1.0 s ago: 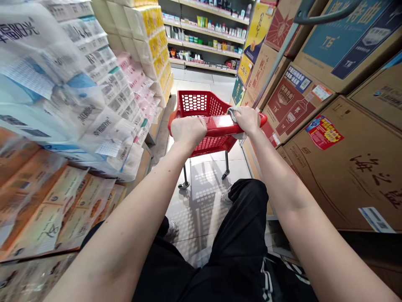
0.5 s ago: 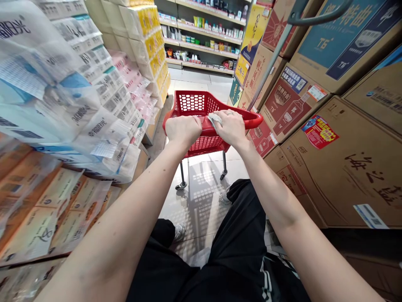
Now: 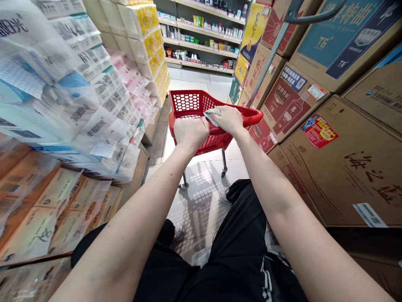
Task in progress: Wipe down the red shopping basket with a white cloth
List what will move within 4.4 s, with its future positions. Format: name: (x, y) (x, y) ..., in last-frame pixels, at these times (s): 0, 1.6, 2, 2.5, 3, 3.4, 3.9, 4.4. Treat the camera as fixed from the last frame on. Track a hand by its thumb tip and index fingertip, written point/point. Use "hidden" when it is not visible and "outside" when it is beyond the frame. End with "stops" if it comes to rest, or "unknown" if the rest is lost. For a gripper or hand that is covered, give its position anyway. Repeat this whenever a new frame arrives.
red shopping basket cart: (202, 119) (197, 122) (196, 121) (191, 120) stops
white cloth: (213, 116) (222, 119) (227, 119) (224, 118) (225, 117) (224, 120) (219, 118) (218, 123)
left hand: (205, 118)/(199, 127) (215, 125)/(212, 135) (213, 122)/(212, 132) (213, 121)/(210, 118) (211, 121)/(211, 124) (213, 118)/(211, 126) (211, 119)/(211, 130) (206, 119)/(206, 132)
right hand: (210, 111)/(213, 116) (223, 116)/(219, 118) (220, 126)/(218, 128) (218, 118)/(216, 118) (216, 123)/(217, 126) (220, 121)/(216, 126) (212, 115)/(216, 124) (214, 119)/(215, 126)

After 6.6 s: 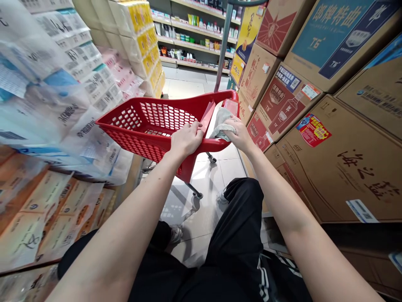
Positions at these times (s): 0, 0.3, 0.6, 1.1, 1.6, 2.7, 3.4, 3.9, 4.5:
red shopping basket cart: (166, 132) (165, 133) (164, 134) (164, 134) (162, 135) (165, 135) (167, 140) (170, 141) (168, 143)
white cloth: (220, 123) (218, 133) (209, 135) (209, 136) (204, 138) (206, 134) (220, 131) (222, 134) (217, 137)
left hand: (200, 131)/(202, 128) (200, 132)/(203, 131) (201, 132)/(204, 132) (186, 130)/(186, 139) (186, 132)/(187, 141) (194, 129)/(192, 142) (211, 138)/(208, 145) (217, 139)/(215, 147) (213, 137)/(211, 145)
right hand: (223, 128)/(219, 134) (217, 137)/(217, 141) (209, 133)/(214, 135) (202, 138)/(214, 139) (200, 139)/(210, 138) (206, 132)/(212, 133) (219, 130)/(226, 131) (219, 135)/(226, 136) (217, 132)/(222, 136)

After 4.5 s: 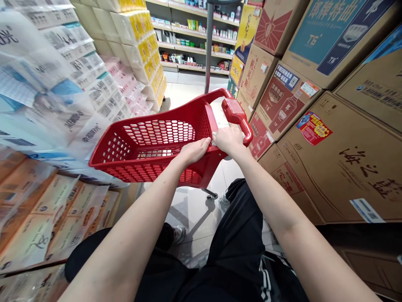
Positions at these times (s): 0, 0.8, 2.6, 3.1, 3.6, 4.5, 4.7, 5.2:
red shopping basket cart: (166, 145) (162, 146) (157, 146) (154, 147) (153, 147) (154, 148) (154, 150) (152, 150)
white cloth: (215, 138) (211, 136) (200, 120) (194, 117) (193, 118) (195, 123) (197, 126) (198, 129)
left hand: (210, 138)/(209, 146) (205, 134)/(206, 142) (197, 142)/(198, 150) (193, 142)/(194, 150) (190, 142)/(192, 150) (188, 145)/(191, 150) stops
right hand: (214, 133)/(220, 137) (211, 140)/(212, 139) (204, 126)/(204, 114) (197, 123)/(196, 111) (197, 124)/(196, 112) (197, 128)/(196, 114) (198, 134)/(198, 121) (199, 139)/(197, 125)

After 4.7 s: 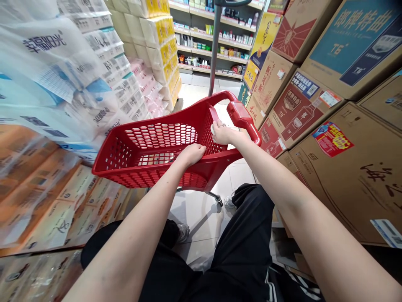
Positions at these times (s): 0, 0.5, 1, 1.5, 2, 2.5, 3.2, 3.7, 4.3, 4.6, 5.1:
white cloth: (214, 128) (215, 131) (210, 123) (211, 121) (217, 130) (217, 144) (226, 144) (224, 142) (224, 146) stops
right hand: (214, 137)/(215, 123) (215, 142)/(213, 128) (214, 132)/(211, 121) (215, 128)/(213, 116) (222, 135)/(222, 137) (215, 144)/(222, 145) (225, 146)/(228, 149) (226, 155)/(229, 146) (225, 142)/(231, 147) stops

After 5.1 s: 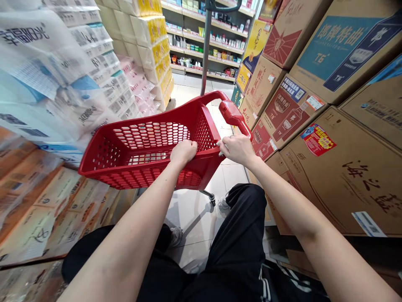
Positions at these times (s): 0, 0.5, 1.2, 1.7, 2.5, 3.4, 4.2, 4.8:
red shopping basket cart: (162, 148) (165, 146) (170, 146) (175, 147) (178, 144) (179, 145) stops
white cloth: (220, 146) (225, 137) (222, 138) (231, 135) (232, 133) (229, 135) (229, 134) (219, 140)
left hand: (194, 143)/(194, 149) (186, 147)/(183, 157) (190, 148)/(187, 157) (194, 147)/(192, 156) (198, 146)/(195, 154) (199, 146)/(196, 154) stops
right hand: (221, 142)/(227, 146) (226, 133)/(230, 139) (223, 132)/(226, 138) (225, 141)/(229, 141) (227, 140)/(229, 142) (229, 144)/(233, 141) (219, 141)/(223, 145) (218, 137)/(222, 142)

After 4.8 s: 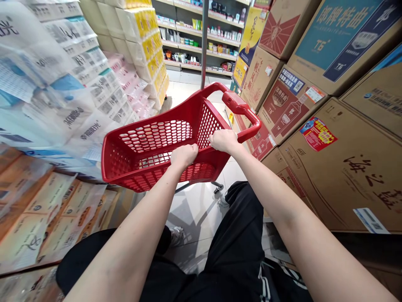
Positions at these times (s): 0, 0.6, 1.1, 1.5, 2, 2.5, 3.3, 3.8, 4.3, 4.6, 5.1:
white cloth: (212, 138) (210, 140) (222, 139) (230, 136) (237, 130) (221, 141) (204, 151) (216, 147) (213, 145) stops
right hand: (211, 135)/(216, 140) (209, 136)/(215, 141) (211, 149)/(212, 145) (226, 145)/(223, 140) (243, 137)/(239, 131) (215, 147)/(213, 147) (205, 149)/(206, 151) (219, 149)/(221, 143) (216, 146)/(219, 143) (212, 144)/(213, 144) (215, 142)/(216, 143)

